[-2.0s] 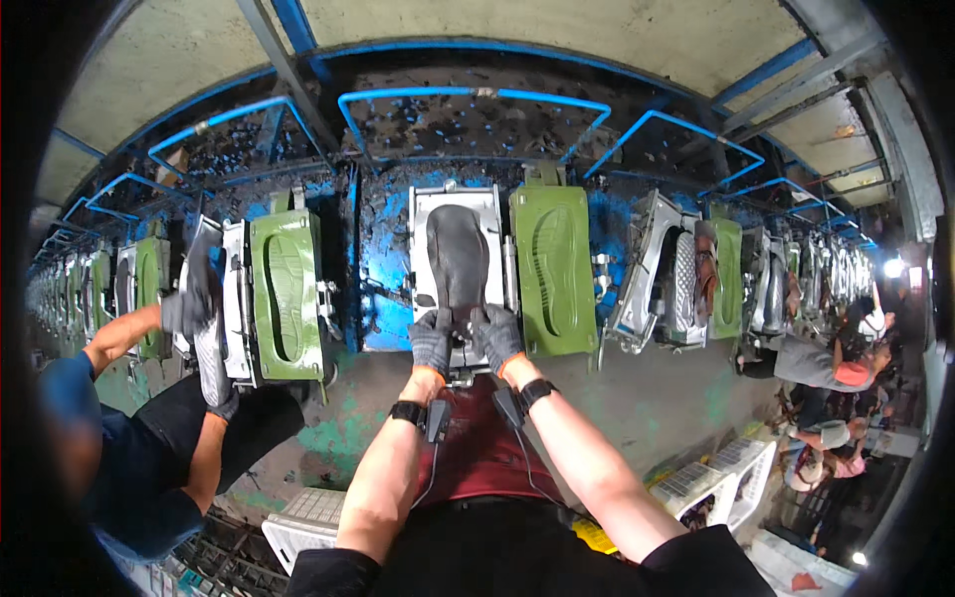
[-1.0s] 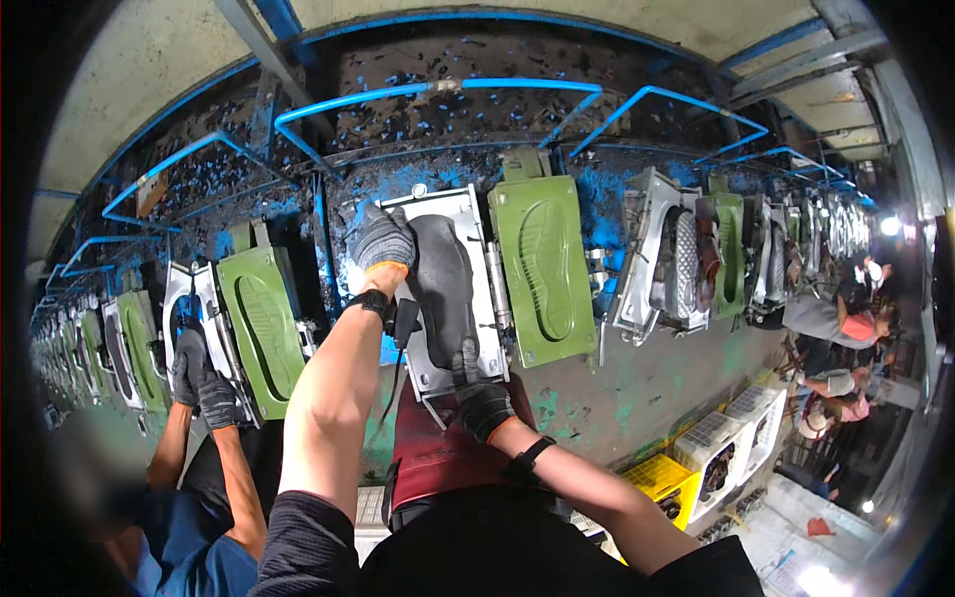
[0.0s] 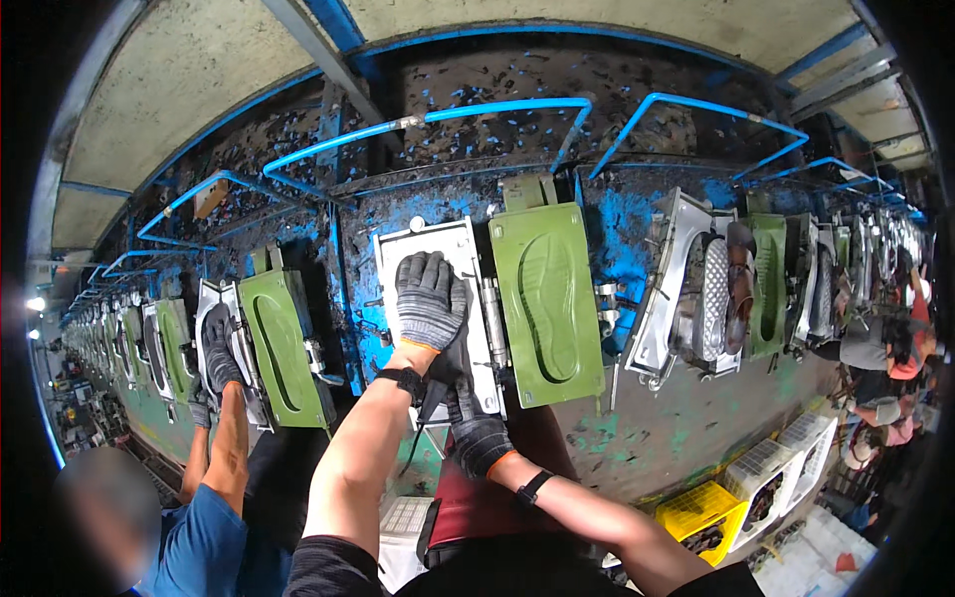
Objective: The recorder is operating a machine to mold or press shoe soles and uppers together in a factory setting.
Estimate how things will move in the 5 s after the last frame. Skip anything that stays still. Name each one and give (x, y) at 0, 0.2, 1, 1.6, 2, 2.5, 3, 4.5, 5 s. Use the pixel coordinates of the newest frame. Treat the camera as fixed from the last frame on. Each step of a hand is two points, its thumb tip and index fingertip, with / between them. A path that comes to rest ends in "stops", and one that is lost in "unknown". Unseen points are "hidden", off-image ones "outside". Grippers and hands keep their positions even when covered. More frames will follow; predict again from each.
shoe upper with black insole: (433, 321) (436, 324) (444, 312) (433, 314) (455, 319) (455, 319) (432, 315) stops
left hand: (457, 286)/(445, 267) (480, 302)/(446, 261) (474, 326)/(447, 283) (482, 329)/(449, 285) (403, 293)/(371, 276) (421, 363)/(417, 357) (432, 397)/(428, 367) (436, 381)/(425, 362) (442, 391)/(420, 382)
right hand: (464, 431)/(458, 382) (462, 426)/(461, 379) (454, 443)/(471, 384) (459, 454)/(464, 442) (477, 434)/(468, 423) (486, 439)/(471, 427) (459, 409)/(447, 378) (463, 371)/(461, 359) (615, 386)/(628, 376)

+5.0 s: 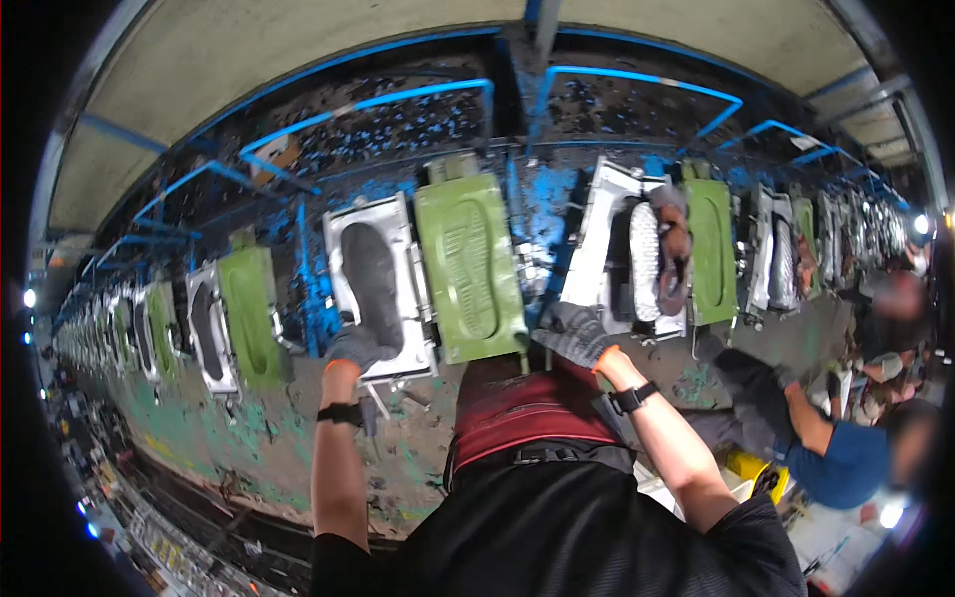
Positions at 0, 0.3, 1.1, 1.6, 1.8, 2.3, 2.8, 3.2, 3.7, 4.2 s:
brown shoe upper with black insole: (673, 251) (673, 251) (677, 206) (554, 257) (594, 240) (630, 298) (624, 269) (631, 262) (645, 262) (647, 258)
patterned silver shoe last: (645, 261) (645, 261) (621, 270) (613, 325) (613, 325) hidden hidden hidden hidden hidden
hinged silver mold frame: (592, 246) (592, 246) (592, 246) (563, 248) (563, 250) (579, 245) (579, 245) (579, 245) (597, 263) (619, 257)
left hand: (385, 355)/(367, 348) (526, 319)/(516, 317) (645, 250)/(615, 227) (594, 318)/(588, 302) (585, 288)/(578, 277) (613, 261)/(603, 265) (617, 241)/(601, 243) (627, 286)/(619, 266) (625, 372)/(597, 342) (652, 263)/(643, 234)
right hand: (533, 338)/(547, 330) (652, 324)/(663, 330) (692, 235)/(691, 237) (574, 315)/(572, 311) (613, 312)/(606, 306) (637, 281)/(646, 280) (646, 273)/(647, 275) (611, 270)/(601, 267) (638, 265)/(629, 255) (636, 361)/(651, 300)

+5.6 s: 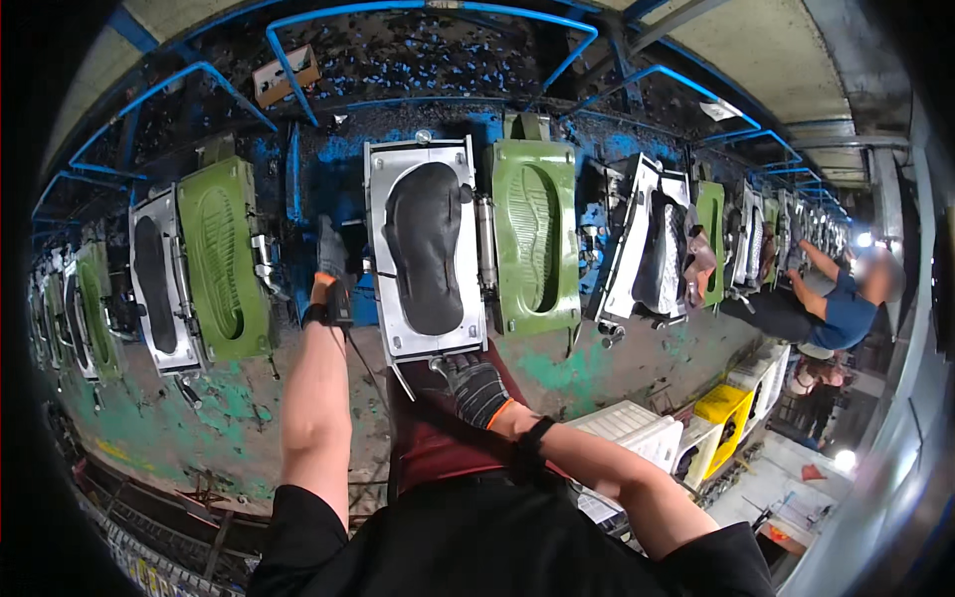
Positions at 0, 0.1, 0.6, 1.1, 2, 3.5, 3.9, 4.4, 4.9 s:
brown shoe upper with black insole: (698, 264) (698, 264) (698, 264) (679, 249) (615, 268) (659, 250) (673, 253) (683, 254) (682, 251)
hinged silver mold frame: (627, 242) (627, 242) (627, 242) (627, 242) (590, 228) (628, 226) (624, 250) (677, 252) (677, 252)
left hand: (350, 222)/(366, 223) (340, 249)/(362, 253) (515, 311)/(509, 305) (683, 297)/(681, 292) (620, 303)/(613, 289) (649, 291)/(631, 274) (642, 341)/(621, 307) (681, 237)/(679, 211) (680, 243)/(674, 210)
right hand: (449, 386)/(447, 358) (446, 389)/(436, 362) (538, 371)/(539, 356) (686, 296)/(692, 289) (601, 312)/(596, 312) (643, 242)/(632, 232) (657, 256)/(648, 236) (649, 338)/(655, 299) (650, 366)/(643, 337)

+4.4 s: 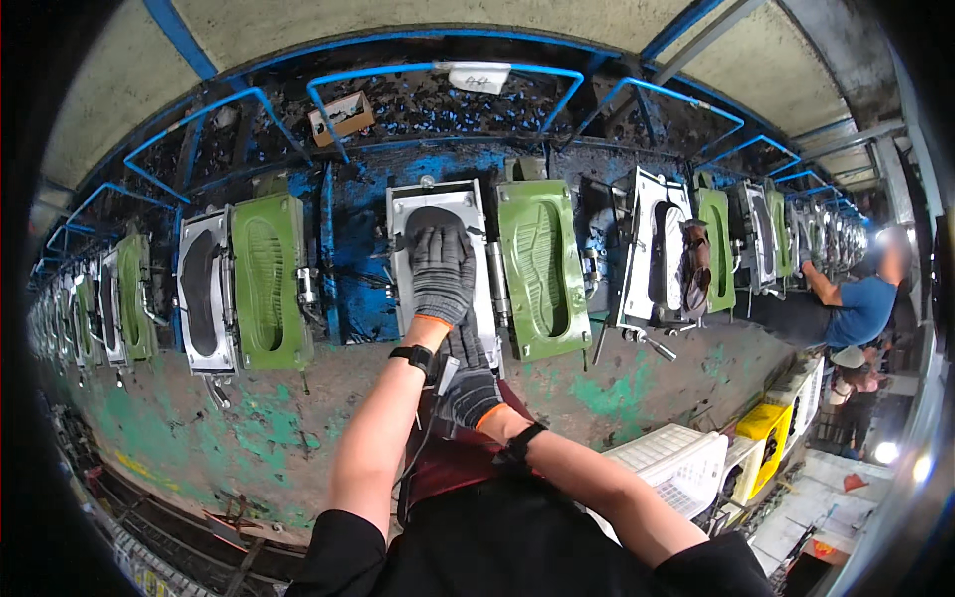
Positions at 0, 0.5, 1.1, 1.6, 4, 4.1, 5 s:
dark brown shoe upper with black insole: (695, 269) (695, 269) (695, 269) (695, 269) (657, 251) (656, 249) (652, 259)
left hand: (470, 260)/(454, 225) (492, 268)/(465, 226) (372, 239)/(381, 239) (413, 312)/(398, 294) (654, 224)/(645, 219) (654, 220)/(644, 217) (653, 284)/(641, 262)
right hand: (421, 390)/(431, 342) (459, 427)/(455, 390) (476, 403)/(466, 385) (492, 402)/(477, 388) (671, 245)/(675, 247) (671, 251)/(675, 252) (665, 262)/(651, 255)

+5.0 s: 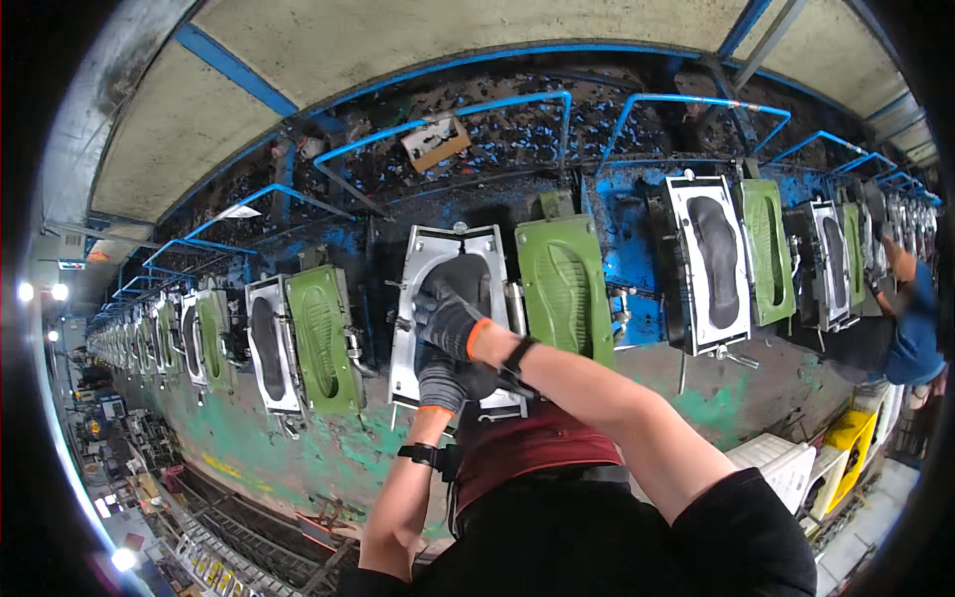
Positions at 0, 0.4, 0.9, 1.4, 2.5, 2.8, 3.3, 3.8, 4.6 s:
dark brown shoe upper with black insole: (466, 321) (451, 332) (446, 327) (469, 319) (462, 327) (458, 328) (469, 328) (479, 328) (479, 328)
hinged silver mold frame: (406, 318) (421, 321) (425, 319) (425, 319) (428, 329) stops
left hand: (463, 350)/(451, 325) (447, 423)/(412, 374) (464, 343)/(445, 312) (478, 309)/(461, 274) (398, 260)/(391, 248) (487, 307)/(477, 279) (508, 316)/(483, 269) (483, 278)/(478, 258) (484, 385)/(462, 370)
right hand: (443, 332)/(435, 322) (459, 308)/(444, 298) (463, 396)/(470, 356) (472, 414)/(471, 373) (475, 435)/(481, 382) (471, 438)/(483, 387) (473, 457)/(481, 427) (509, 430)/(503, 412) (514, 448)/(508, 433)

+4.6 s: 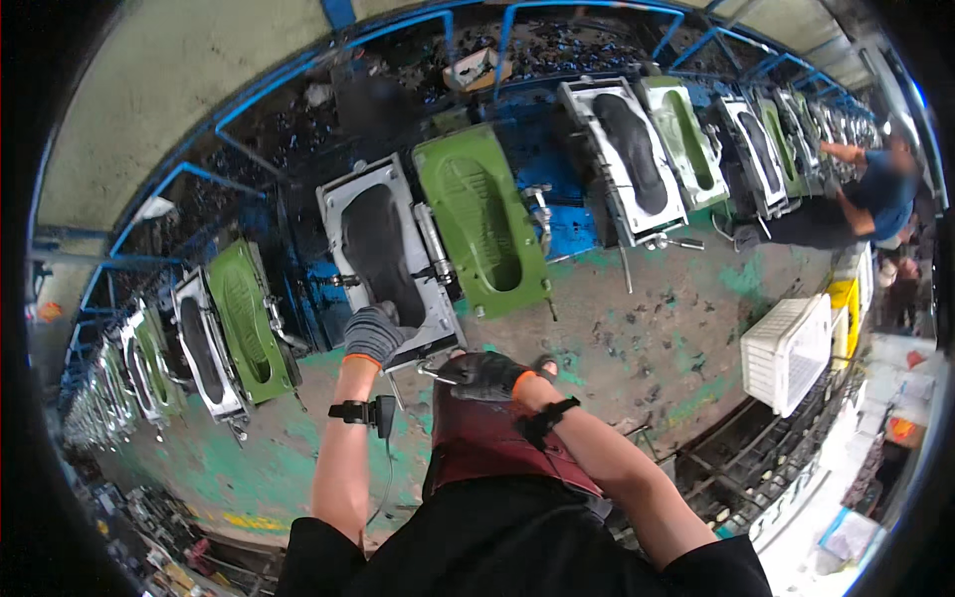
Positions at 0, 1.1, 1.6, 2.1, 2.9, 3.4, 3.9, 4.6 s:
brown shoe upper with black insole: hidden hidden hidden (854, 147) (854, 147) (850, 142) (850, 124) (845, 148)
left hand: (413, 332)/(387, 322) (752, 310)/(742, 300) (818, 310)/(811, 304) (835, 264)/(828, 259) (846, 164)/(845, 158) (849, 157)/(847, 154) (835, 143)/(826, 136) (830, 149)/(825, 154)
right hand: (462, 390)/(452, 376) (755, 393)/(752, 394) (794, 367)/(792, 369) (822, 337)/(820, 337) (842, 240)/(840, 241) (839, 161)/(837, 158) (844, 136)/(844, 139) (835, 149)/(833, 154)

